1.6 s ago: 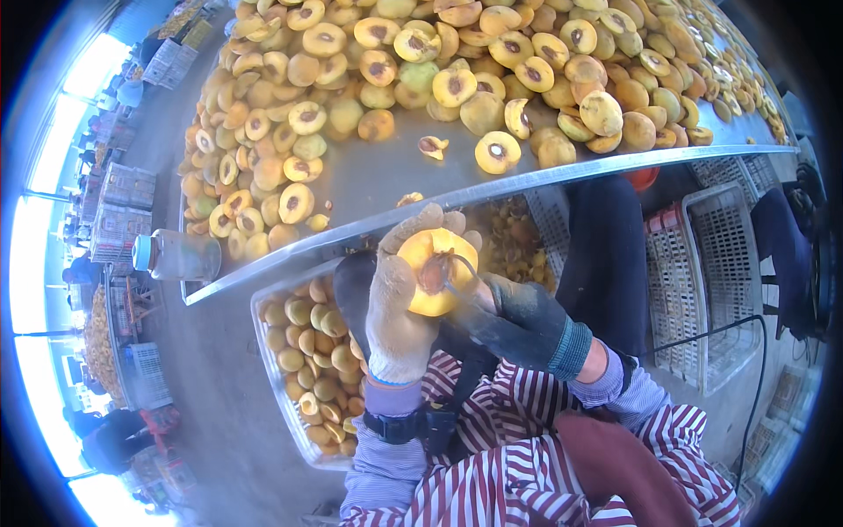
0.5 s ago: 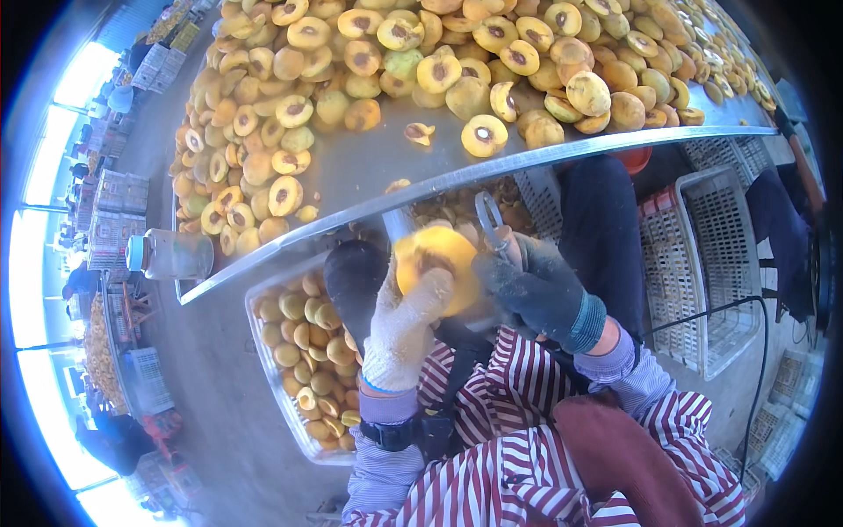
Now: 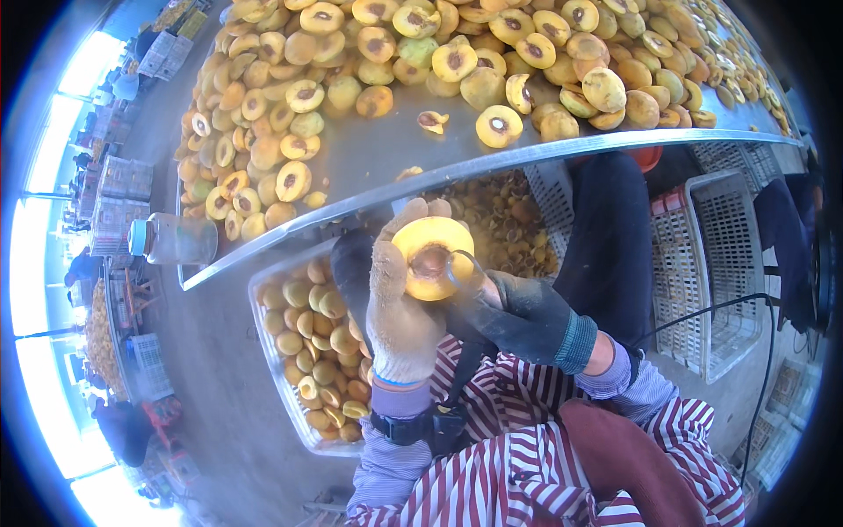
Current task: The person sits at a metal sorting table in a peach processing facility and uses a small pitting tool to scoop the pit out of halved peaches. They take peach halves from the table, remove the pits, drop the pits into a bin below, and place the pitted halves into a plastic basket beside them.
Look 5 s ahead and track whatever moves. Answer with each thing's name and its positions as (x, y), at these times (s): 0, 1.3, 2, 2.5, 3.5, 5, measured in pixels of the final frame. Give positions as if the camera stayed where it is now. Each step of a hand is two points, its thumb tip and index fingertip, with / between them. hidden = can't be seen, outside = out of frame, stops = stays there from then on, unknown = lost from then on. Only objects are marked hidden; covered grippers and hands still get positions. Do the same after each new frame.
metal loop pitting tool: (466, 275) (510, 312) (496, 268) (485, 270) (465, 270) (486, 275)
orange-yellow peach half: (432, 257) (520, 271) (336, 296) (343, 330) (362, 397) (362, 397)
yellow peach half: (292, 180) (292, 180) (292, 180) (292, 180) (465, 253) (490, 272)
left hand: (373, 248)/(411, 207) (510, 285)/(525, 225) (349, 289)/(317, 268) (290, 184)/(264, 171) (403, 233)/(425, 195) (452, 291)/(440, 223)
right hand: (464, 310)/(461, 308) (508, 321)/(502, 358) (499, 301)/(505, 337) (480, 306)/(482, 320) (464, 308)/(458, 294) (482, 320)/(468, 323)

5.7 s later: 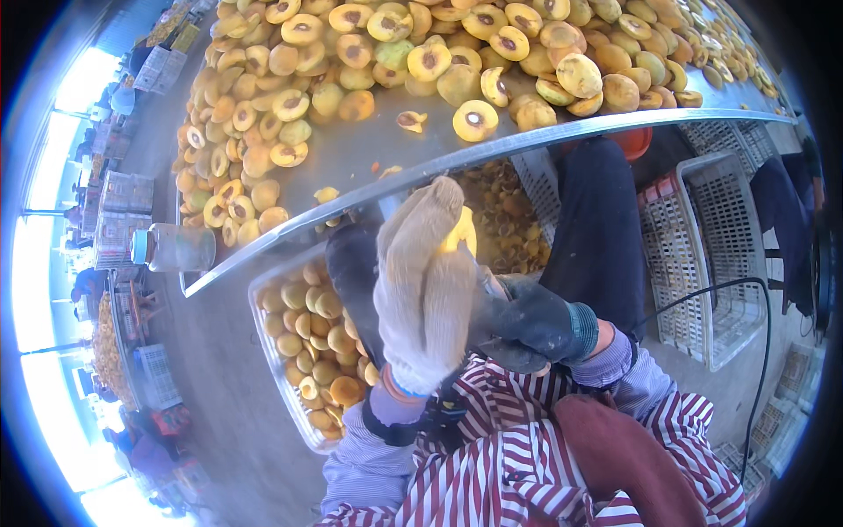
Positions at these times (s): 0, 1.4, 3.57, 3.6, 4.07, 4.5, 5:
metal loop pitting tool: (490, 281) (485, 258) (469, 254) (469, 255) (475, 261) (499, 280) (494, 289)
yellow peach half: (457, 235) (332, 283) hidden hidden hidden hidden hidden
yellow peach half with white kernel: (474, 120) (474, 120) (444, 240) (445, 240) (466, 250) (489, 246) (476, 237)
left hand: (464, 254)/(442, 194) (340, 277)/(326, 253) (406, 203)/(440, 195) (393, 204)/(442, 197) (424, 204)/(459, 190) (485, 197)/(492, 204) (426, 169)/(501, 193)
right hand: (469, 304)/(472, 338) (493, 291)/(508, 335) (475, 288)/(479, 284) (476, 290)/(478, 285) (472, 303)/(464, 305) (498, 303)/(482, 326) (507, 310)/(511, 348)

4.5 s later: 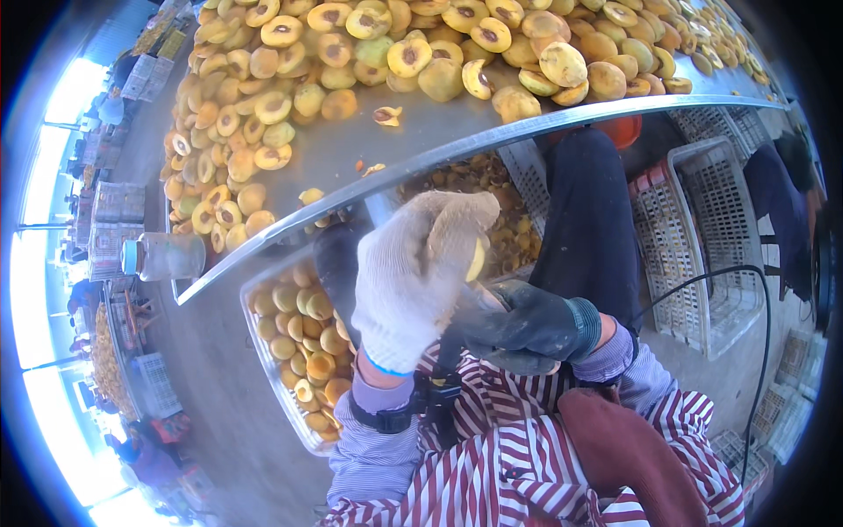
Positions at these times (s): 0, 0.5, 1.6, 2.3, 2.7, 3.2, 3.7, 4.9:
metal loop pitting tool: (483, 292) (478, 304) (531, 217) (467, 235) (454, 251) (452, 265) (462, 261) (455, 264)
yellow peach half with white kernel: (472, 257) (455, 249) hidden hidden hidden hidden hidden hidden
large pale yellow peach half: (408, 55) (408, 55) (417, 64) (441, 212) (420, 235) (432, 255) (443, 242) (422, 247)
left hand: (463, 206)/(473, 210) (395, 179)/(483, 198) (441, 139)/(428, 112) (383, 194)/(439, 171) (347, 220)/(403, 180) (366, 253)/(396, 192) (422, 263)/(411, 190) (384, 233)/(417, 202)
right hand: (483, 318)/(467, 342) (493, 327)/(497, 366) (538, 243)/(539, 281) (463, 275)/(450, 273) (454, 290)/(449, 290) (450, 314)/(438, 312) (466, 302)/(443, 308) (458, 302)/(450, 290)

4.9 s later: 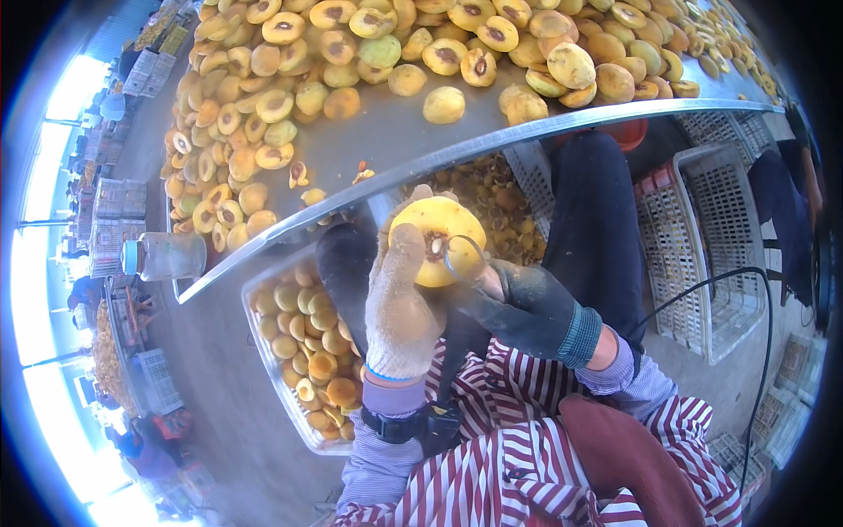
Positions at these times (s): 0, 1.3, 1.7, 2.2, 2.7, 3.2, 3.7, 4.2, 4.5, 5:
metal loop pitting tool: (465, 261) (494, 284) (486, 276) (489, 270) (486, 251) (490, 262) (499, 267) (509, 286) (492, 278) (493, 275)
large pale yellow peach half: (439, 241) (464, 241) (468, 233) (477, 243) (480, 230) (495, 232) (491, 224) (491, 230) (498, 245) (501, 246)
left hand: (398, 229)/(428, 199) (466, 255)/(436, 183) (458, 240)/(445, 183) (458, 233)/(462, 186) (455, 184)/(477, 180) (491, 204)/(487, 184) (515, 212)/(510, 193) (506, 247)/(499, 180) (468, 225)/(487, 177) (458, 228)/(467, 197)
right hand: (469, 299)/(459, 287) (489, 313)/(477, 341) (480, 304)/(472, 341) (489, 298)/(510, 346) (484, 280)/(499, 333) (475, 300)/(509, 350) (486, 284)/(527, 336) (489, 296)/(507, 336) (495, 312)/(486, 348) (490, 310)/(515, 348)

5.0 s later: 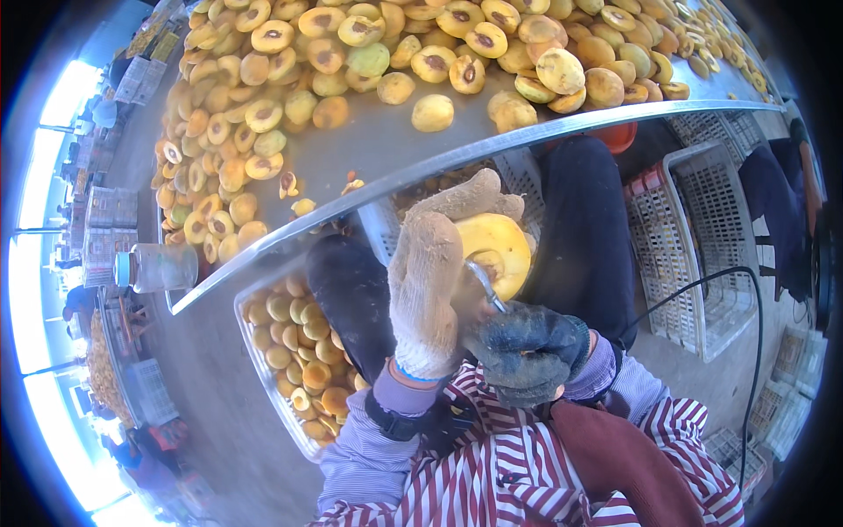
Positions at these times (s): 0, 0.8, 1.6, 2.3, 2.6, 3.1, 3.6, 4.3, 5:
metal loop pitting tool: (485, 285) (457, 293) (446, 261) (490, 216) (471, 232) (487, 253) (483, 289) (477, 301) (470, 129)
large pale yellow peach half: (491, 256) (453, 255) hidden hidden hidden hidden hidden hidden hidden
yellow peach half with reddish pit: (432, 113) (432, 113) (432, 113) (449, 173) (467, 213) (492, 226) (468, 247) (416, 258) (329, 404)
left hand: (448, 240)/(457, 207) (379, 226)/(444, 193) (356, 213)/(349, 188) (391, 129)/(452, 135) (424, 171)/(465, 172) (483, 182)/(495, 186) (456, 234)/(449, 203) (358, 212)/(424, 200) (337, 412)/(332, 413)
right hand: (482, 319)/(507, 358) (475, 337)/(486, 368) (438, 301)/(443, 313) (490, 247)/(476, 235) (471, 271)/(471, 253) (470, 296)/(460, 294) (486, 329)/(464, 330) (547, 331)/(509, 368) (471, 156)/(478, 163)

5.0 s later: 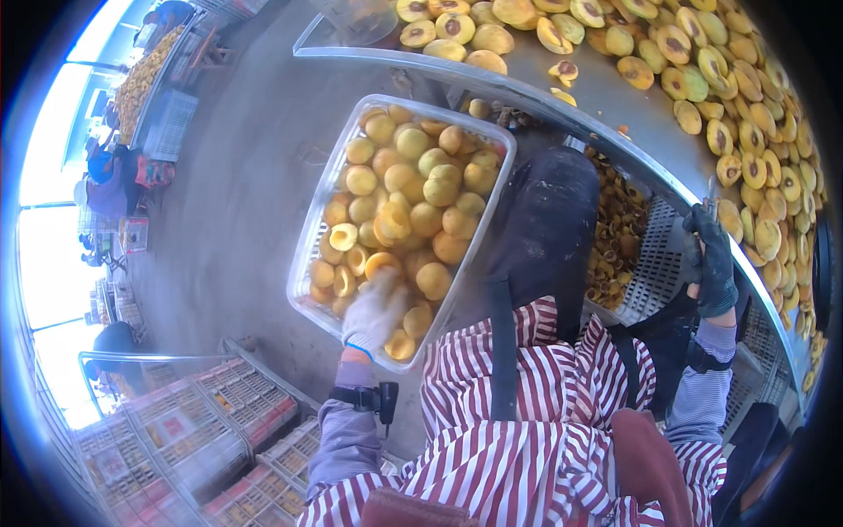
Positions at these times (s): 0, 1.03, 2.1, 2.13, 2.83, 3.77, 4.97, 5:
metal loop pitting tool: (711, 200) (728, 176) (733, 176) stops
yellow peach half with reddish pit: (382, 266) (378, 284) hidden hidden hidden hidden hidden hidden
left hand: (377, 279)/(366, 274) (358, 253)/(332, 236) (403, 233)/(386, 213) (398, 235)/(384, 214) (356, 243)/(341, 229) (376, 296)/(370, 286) (380, 287)/(366, 263) (381, 290)/(366, 266)
right hand: (698, 214)/(691, 220) (712, 194)/(712, 189) (715, 197)/(717, 185) (715, 197)/(716, 185) (716, 197)/(713, 184) (716, 198)/(715, 179) stops

